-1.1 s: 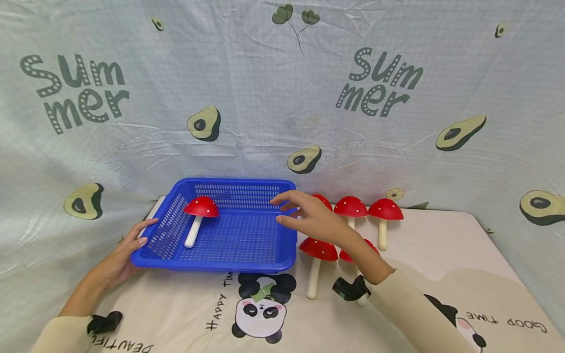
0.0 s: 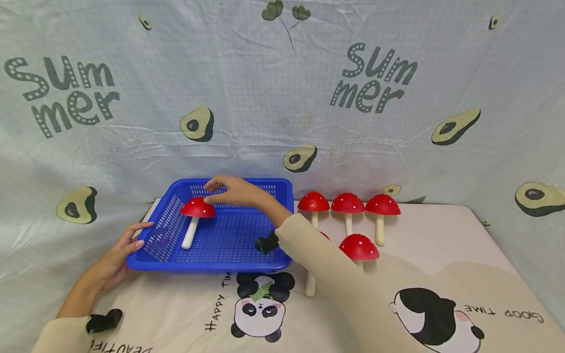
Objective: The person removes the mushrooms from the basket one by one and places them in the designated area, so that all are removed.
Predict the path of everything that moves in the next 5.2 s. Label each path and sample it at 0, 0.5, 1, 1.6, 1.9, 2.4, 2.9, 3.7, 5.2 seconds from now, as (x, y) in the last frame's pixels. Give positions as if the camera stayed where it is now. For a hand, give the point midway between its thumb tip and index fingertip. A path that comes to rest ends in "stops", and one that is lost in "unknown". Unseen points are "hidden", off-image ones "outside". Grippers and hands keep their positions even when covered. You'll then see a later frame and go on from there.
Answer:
red-capped toy mushroom with white stem: (196, 217) (196, 217) (195, 217) (194, 222) (195, 225) (206, 214) (205, 208) (215, 207) (260, 205)
right hand: (203, 196) (201, 199) (195, 205) (187, 206) (190, 210) (192, 200) (190, 197) (200, 195) (241, 193)

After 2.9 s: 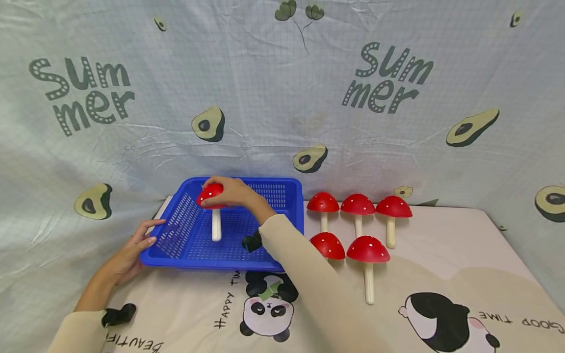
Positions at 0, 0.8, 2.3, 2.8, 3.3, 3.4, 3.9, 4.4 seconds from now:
red-capped toy mushroom with white stem: (215, 207) (226, 206) (271, 205) (298, 207) (325, 210) (327, 211) (344, 215) (364, 217)
right hand: (202, 196) (212, 194) (252, 192) (278, 194) (306, 196) (308, 197) (324, 202) (348, 201)

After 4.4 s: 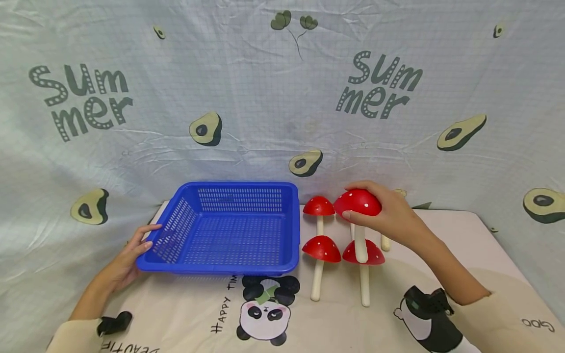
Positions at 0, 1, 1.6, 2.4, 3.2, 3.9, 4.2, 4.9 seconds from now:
red-capped toy mushroom with white stem: (358, 219) (388, 229) (397, 234) (406, 241) (407, 252) (409, 264) (406, 265) (402, 268)
right hand: (343, 204) (374, 211) (384, 216) (392, 223) (393, 235) (394, 247) (392, 249) (388, 250)

